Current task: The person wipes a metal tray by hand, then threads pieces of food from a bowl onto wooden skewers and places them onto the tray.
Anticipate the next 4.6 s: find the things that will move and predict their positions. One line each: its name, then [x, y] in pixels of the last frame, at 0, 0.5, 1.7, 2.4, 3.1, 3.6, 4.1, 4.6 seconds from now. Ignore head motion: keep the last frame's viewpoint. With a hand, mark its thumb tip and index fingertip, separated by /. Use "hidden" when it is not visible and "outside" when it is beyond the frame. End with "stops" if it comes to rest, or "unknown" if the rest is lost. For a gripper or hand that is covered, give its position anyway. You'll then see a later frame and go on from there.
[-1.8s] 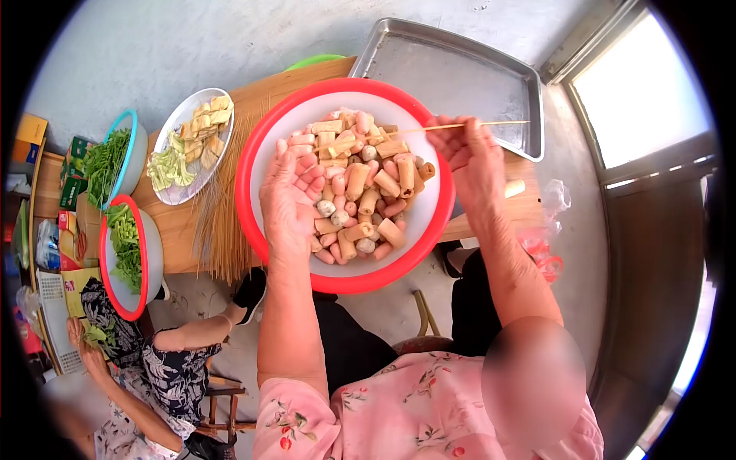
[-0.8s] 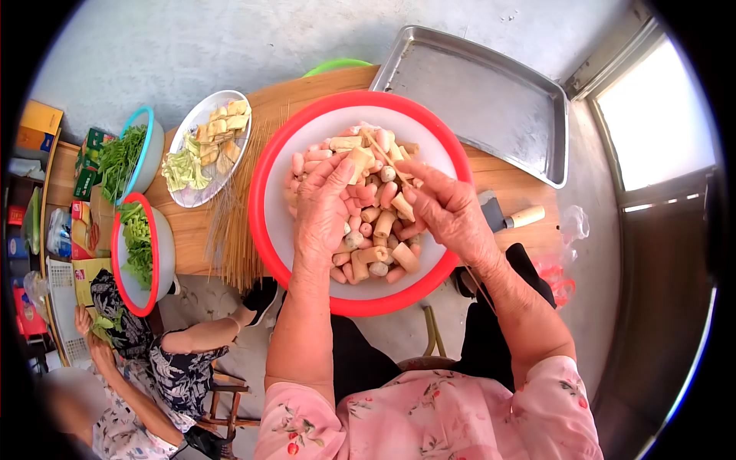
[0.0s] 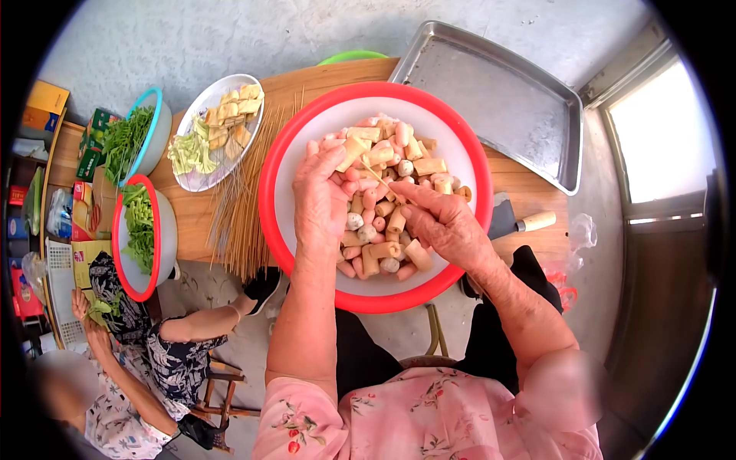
wooden skewer: [412, 207] [411, 208] [440, 246] [450, 228] [415, 209] [416, 208] [417, 211] [450, 200]
beige tube-shaped food roll: [352, 153] [356, 154] [401, 171] [417, 154] [387, 182] [387, 182] [388, 173] [424, 140]
beige tube-shaped food roll: hidden hidden hidden [387, 165] [349, 146] [358, 151] [374, 156] [416, 120]
left hand: [338, 149]/[344, 138] [345, 149]/[339, 145] [393, 169]/[389, 168] [390, 176]/[378, 164] [335, 144]/[341, 142] [349, 152]/[351, 148] [364, 156]/[368, 157] [351, 166]/[351, 163]
right hand: [405, 214]/[395, 192] [405, 215]/[396, 190] [407, 201]/[406, 205] [427, 181]/[420, 193] [407, 209]/[406, 211] [407, 209]/[411, 214] [405, 200]/[407, 207] [435, 167]/[423, 174]

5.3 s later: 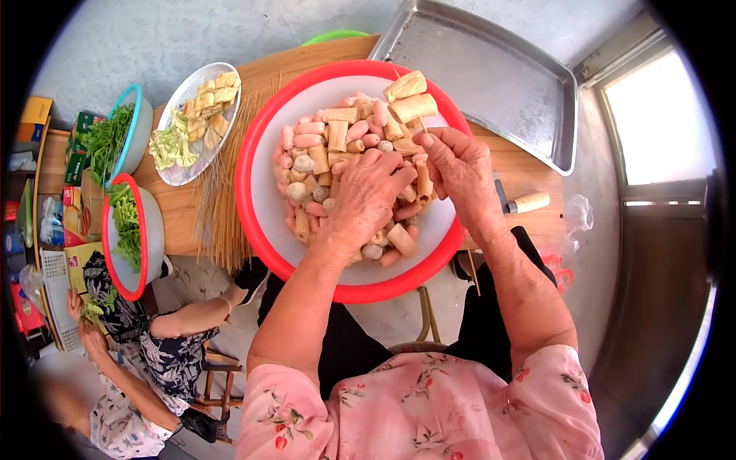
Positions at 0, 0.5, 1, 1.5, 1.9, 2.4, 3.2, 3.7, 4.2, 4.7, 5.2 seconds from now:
wooden skewer: [442, 172] [462, 166] [458, 171] [397, 185] [395, 182] [394, 184] [402, 188] [452, 174] [443, 162] [392, 202] [395, 204]
beige tube-shaped food roll: [413, 108] [437, 95] [428, 98] [365, 159] [363, 156] [363, 157] [374, 159] [421, 120] [414, 115] [367, 179] [368, 180]
beige tube-shaped food roll: [406, 87] [431, 74] [420, 78] [349, 144] [348, 140] [347, 140] [363, 146] [414, 105] [404, 99] [354, 168] [353, 168]
beige tube-shaped food roll: [423, 181] [399, 157] [370, 131] [313, 120] [318, 122] [329, 129] [351, 132] [403, 91] [393, 82] [337, 159] [338, 160]
beige tube-shaped food roll: [401, 240] [401, 240] [401, 240] [401, 240] [401, 240] [401, 240] [401, 240] [386, 205] [368, 163] [309, 136] [318, 140]
left hand: [396, 197]/[407, 181] [424, 198]/[440, 175] [387, 139]/[378, 127] [298, 121]/[309, 117] [303, 121]/[311, 118] [318, 126]/[321, 122] [340, 131]/[348, 132] [406, 227]/[401, 229] [369, 173]/[371, 163] [295, 134]/[301, 128] [308, 136]/[311, 126]
right hand: [425, 138]/[418, 149] [447, 123]/[434, 135] [441, 130]/[429, 139] [390, 186]/[386, 188] [388, 183]/[384, 185] [387, 183]/[386, 191] [380, 170]/[387, 182] [426, 133]/[427, 153] [423, 136]/[411, 138] [382, 196]/[377, 200] [384, 198]/[380, 206]

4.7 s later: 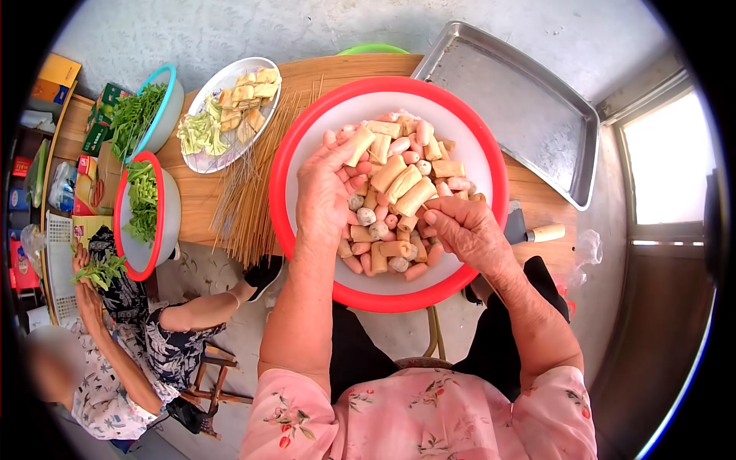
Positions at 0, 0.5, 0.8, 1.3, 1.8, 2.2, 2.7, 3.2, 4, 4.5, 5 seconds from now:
wooden skewer: [436, 221] [438, 224] [437, 221] [426, 216] [429, 222] [411, 202] [436, 262] [452, 280] [445, 281] stops
beige tube-shaped food roll: [415, 197] [415, 198] [416, 195] [404, 191] [407, 195] [384, 180] [412, 239] [439, 249] [431, 248] stops
beige tube-shaped food roll: [404, 184] [403, 184] [404, 182] [393, 176] [396, 180] [370, 170] [400, 232] [432, 240] [426, 238] stops
beige tube-shaped food roll: [388, 174] [388, 175] [390, 171] [381, 165] [384, 168] [354, 161] [385, 221] [424, 226] [421, 223] stops
beige tube-shaped food roll: [359, 146] [369, 152] [379, 158] [370, 152] [374, 153] [339, 152] [370, 218] [416, 222] [415, 217] stops
left hand: [347, 142]/[352, 137] [362, 146]/[364, 137] [373, 154]/[365, 147] [362, 146]/[355, 137] [361, 146]/[365, 133] [330, 143]/[339, 135] [335, 223]/[333, 205] [296, 339]/[316, 301] [316, 323]/[336, 288] [317, 317]/[335, 285] [319, 317]/[337, 283]
right hand: [428, 215]/[421, 217] [429, 217]/[423, 223] [427, 215]/[423, 220] [423, 218]/[414, 217] [419, 213]/[413, 209] [431, 224]/[428, 217] [469, 291]/[467, 286] [470, 316]/[461, 311] [463, 311]/[448, 311] stops

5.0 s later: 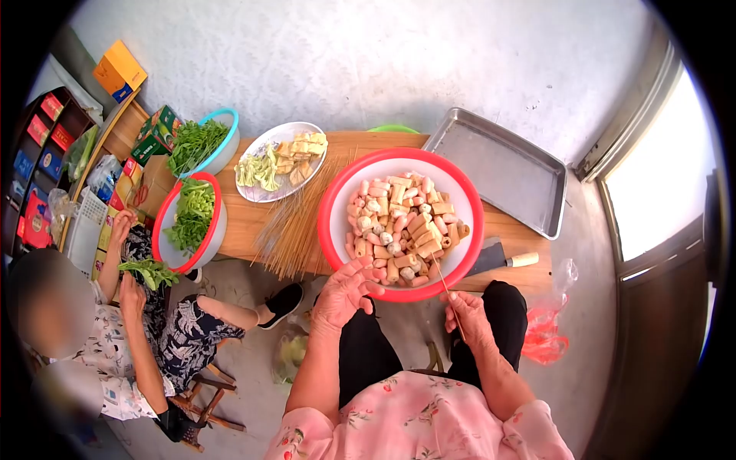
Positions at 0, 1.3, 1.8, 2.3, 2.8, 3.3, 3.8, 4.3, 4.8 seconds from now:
wooden skewer: [439, 270] [538, 221] [549, 210] [549, 214] [547, 220] stops
beige tube-shaped food roll: [429, 248] [537, 202] [549, 200] [550, 204] stops
beige tube-shaped food roll: [424, 239] [536, 194] [549, 195] [550, 199] stops
beige tube-shaped food roll: [421, 231] [534, 187] [549, 192] stops
beige tube-shaped food roll: [417, 223] [532, 180] [548, 189] stops
left hand: [356, 275]/[369, 257] [355, 271]/[364, 252] [343, 267]/[353, 252] [336, 261]/[343, 246] [327, 259]/[335, 245] [333, 269]/[344, 253] [333, 265]/[344, 250] [324, 281]/[340, 268] [300, 288]/[302, 290]
right hand: [451, 293]/[442, 301] [531, 244]/[529, 250] [542, 219]/[541, 226] [543, 234]/[547, 233] [525, 230]/[524, 229] [521, 265]/[521, 261] [520, 266]/[518, 264] [513, 263]/[513, 257] [496, 268]/[497, 263]

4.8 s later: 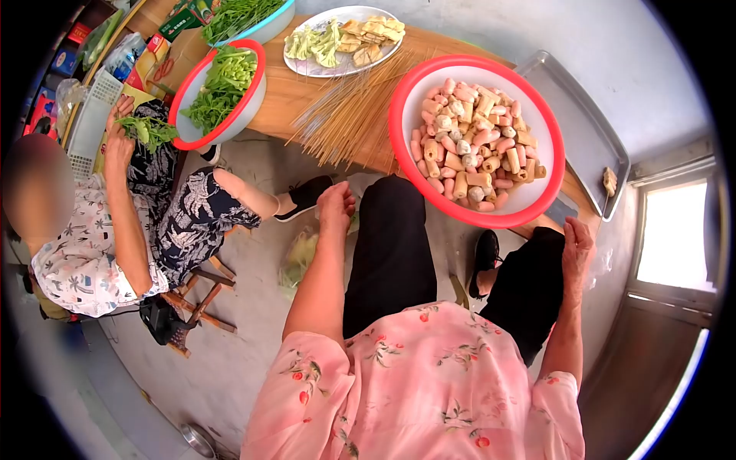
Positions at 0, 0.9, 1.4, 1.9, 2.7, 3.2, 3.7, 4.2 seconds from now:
wooden skewer: hidden [331, 138] [546, 259] [561, 258] [512, 244] [510, 243] [507, 242] [519, 241]
beige tube-shaped food roll: hidden hidden hidden hidden [470, 181] [471, 181] [479, 191] [509, 202]
left hand: [343, 180]/[343, 183] [330, 197]/[332, 199] [484, 220]/[482, 210] [478, 186]/[483, 171] [465, 175]/[470, 173] [465, 175]/[469, 175] [476, 188]/[478, 187] [496, 186]/[493, 191]
right hand: [570, 224]/[570, 220] [570, 224]/[570, 218] [584, 239]/[574, 222] [570, 248]/[560, 230] [511, 260]/[514, 236] [508, 257]/[511, 235] [502, 248]/[503, 229] [515, 240]/[519, 221]

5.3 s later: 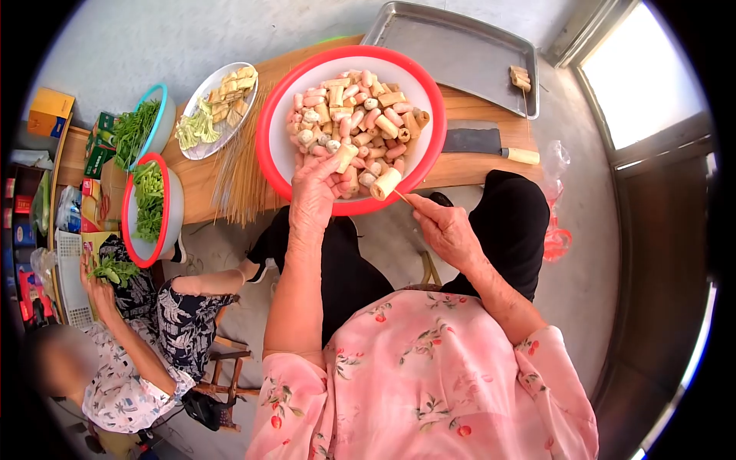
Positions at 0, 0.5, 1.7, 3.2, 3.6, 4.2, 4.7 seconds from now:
beige tube-shaped food roll: [385, 184] [377, 193] [367, 190] [393, 186] [383, 194] [382, 197] [377, 188]
beige tube-shaped food roll: [344, 158] [342, 166] [354, 179] [378, 175] [368, 184] [368, 186] [364, 178]
beige tube-shaped food roll: hidden hidden hidden [340, 157] [335, 162] [343, 170] [351, 171]
left hand: [335, 156]/[343, 153] [334, 165]/[337, 157] [351, 176]/[353, 177] [338, 165]/[342, 164] [325, 163]/[336, 158] [336, 167]/[347, 165] [348, 171]/[353, 175]
right hand: [419, 215]/[409, 197] [412, 221]/[400, 203] [395, 212]/[383, 195] [419, 209]/[409, 190] [410, 218]/[401, 200] [408, 219]/[398, 201] [399, 208]/[391, 191]

